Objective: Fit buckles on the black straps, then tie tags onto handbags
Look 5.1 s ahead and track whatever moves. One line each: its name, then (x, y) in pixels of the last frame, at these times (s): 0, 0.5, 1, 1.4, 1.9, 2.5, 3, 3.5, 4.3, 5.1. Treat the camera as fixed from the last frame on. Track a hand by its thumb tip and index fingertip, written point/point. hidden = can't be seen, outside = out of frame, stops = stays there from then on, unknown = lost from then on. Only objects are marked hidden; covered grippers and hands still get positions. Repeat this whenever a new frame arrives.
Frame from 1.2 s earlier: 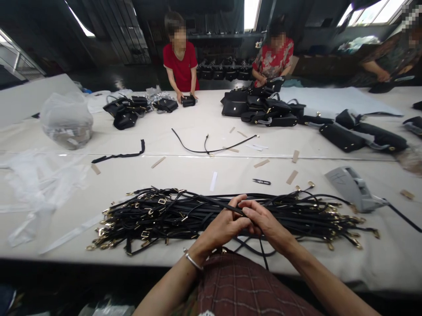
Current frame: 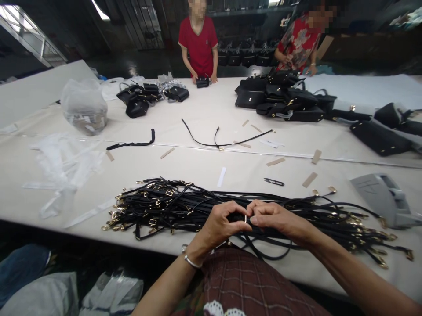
black strap with gold buckle: (245, 219) (244, 216) (239, 212) (231, 207) (234, 197) (241, 199) (245, 211) (248, 217) (250, 220) (253, 224)
black thread snips: (274, 183) (274, 183) (274, 183) (274, 183) (274, 179) (277, 185) (256, 210) (257, 215) (260, 217) (263, 220)
left hand: (253, 225)/(249, 218) (246, 225)/(248, 210) (238, 217)/(234, 210) (229, 210)/(231, 204) (233, 203)/(234, 197) (241, 201)/(240, 197) (245, 216)/(246, 207) (249, 222)/(250, 211) (255, 224)/(251, 216) (257, 229)/(253, 220)
right hand: (250, 220)/(266, 230) (247, 216)/(253, 225) (247, 211)/(253, 225) (269, 178)/(261, 187) (276, 184)/(277, 184) (271, 191)/(263, 193) (256, 214)/(247, 208) (258, 217)/(251, 210) (253, 219)/(252, 220) (255, 223)/(257, 227)

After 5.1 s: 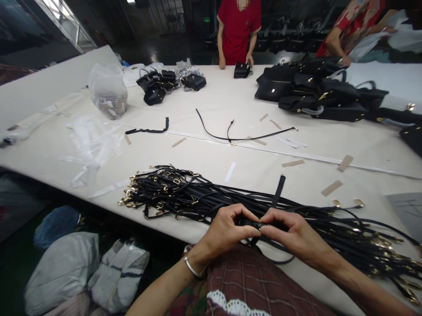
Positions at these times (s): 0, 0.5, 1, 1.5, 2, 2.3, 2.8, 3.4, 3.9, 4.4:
black strap with gold buckle: (257, 226) (257, 222) (257, 224) (257, 219) (233, 202) (232, 200) (240, 203) (249, 214) (246, 210) (237, 204)
black thread snips: (269, 225) (271, 224) (271, 224) (270, 219) (292, 190) (299, 180) stops
left hand: (261, 232)/(258, 222) (259, 222)/(258, 216) (259, 223)/(259, 216) (257, 219)/(257, 213) (229, 200)/(231, 198) (225, 198)/(228, 196) (239, 208)/(240, 202) (250, 217)/(247, 210) (244, 210)/(242, 204) (240, 209)/(238, 204)
right hand: (260, 226)/(261, 230) (260, 225)/(259, 224) (261, 226)/(259, 224) (259, 221)/(257, 221) (293, 184)/(290, 183) (283, 187)/(283, 180) (270, 177)/(261, 177) (242, 179)/(237, 186) (251, 191)/(244, 184) (246, 188)/(254, 205)

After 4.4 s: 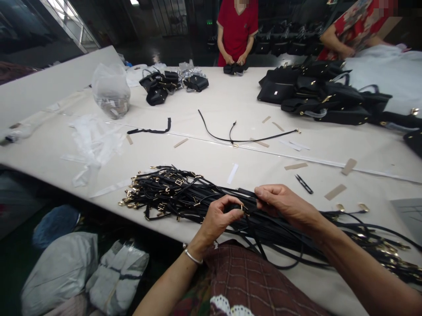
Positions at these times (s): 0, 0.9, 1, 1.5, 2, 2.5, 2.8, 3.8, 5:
black strap with gold buckle: (242, 207) (245, 211) (244, 212) (244, 211) (240, 210) (242, 201) (241, 203) (223, 201) (226, 210)
left hand: (245, 212)/(243, 207) (245, 215)/(245, 209) (245, 216)/(246, 209) (241, 215)/(237, 204) (239, 203)/(233, 215) (194, 190)/(200, 191) (223, 208)/(225, 193) (221, 204)/(221, 200) (227, 215)/(226, 209)
right hand: (252, 191)/(260, 208) (250, 207)/(256, 221) (248, 208)/(254, 222) (244, 219)/(241, 205) (240, 214)/(238, 210) (254, 203)/(257, 201) (254, 208)/(254, 199) (221, 194)/(227, 201) (223, 207)/(235, 219)

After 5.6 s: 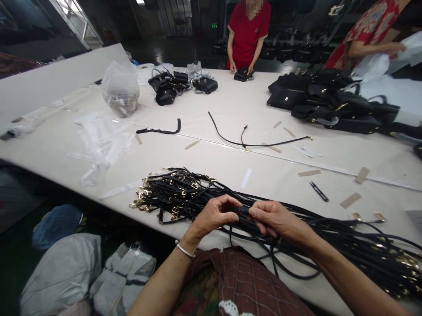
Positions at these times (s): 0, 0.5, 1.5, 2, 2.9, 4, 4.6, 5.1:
black strap with gold buckle: (243, 212) (228, 198) (229, 190) (235, 192) (249, 190) (238, 178) (240, 179) (240, 184)
black thread snips: (319, 191) (319, 191) (319, 191) (319, 191) (319, 191) hidden (252, 180) (249, 182)
left hand: (241, 218)/(240, 208) (216, 189)/(217, 197) (213, 171)/(218, 183) (237, 192)/(238, 191) (222, 178)/(221, 174) (240, 172)/(243, 178) (243, 175)/(246, 180) (242, 180)/(247, 183)
right hand: (248, 209)/(252, 222) (231, 201)/(235, 210) (233, 190)/(232, 202) (235, 189)/(238, 202) (248, 191)/(243, 198) unknown

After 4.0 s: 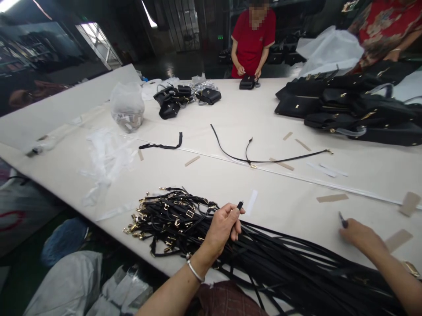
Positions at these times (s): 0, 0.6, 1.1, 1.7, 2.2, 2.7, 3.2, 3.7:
black strap with gold buckle: (237, 213) (238, 219) (238, 225) stops
black thread snips: hidden (254, 220) (248, 225) (247, 227) (251, 225) (249, 225) stops
left hand: (238, 207)/(244, 213) (241, 215)/(247, 218) (240, 222)/(247, 222) (239, 225)/(247, 227) (237, 221)/(245, 221) (239, 223)/(245, 227) stops

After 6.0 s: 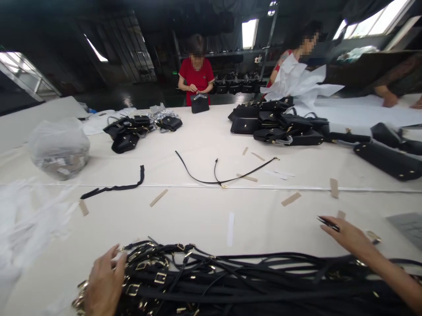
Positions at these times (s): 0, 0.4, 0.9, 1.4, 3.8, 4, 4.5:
black thread snips: (329, 224) (299, 215) stops
long thin black strap with gold clasp: (224, 182) (224, 182) (224, 182) (221, 200) hidden hidden hidden
short black strap with gold clasp: (216, 171) (216, 171) (204, 219) (171, 226) outside outside outside
right hand: (323, 222)/(320, 221) (233, 191)/(232, 189) (216, 229)/(214, 228) (223, 202)/(225, 202) unknown

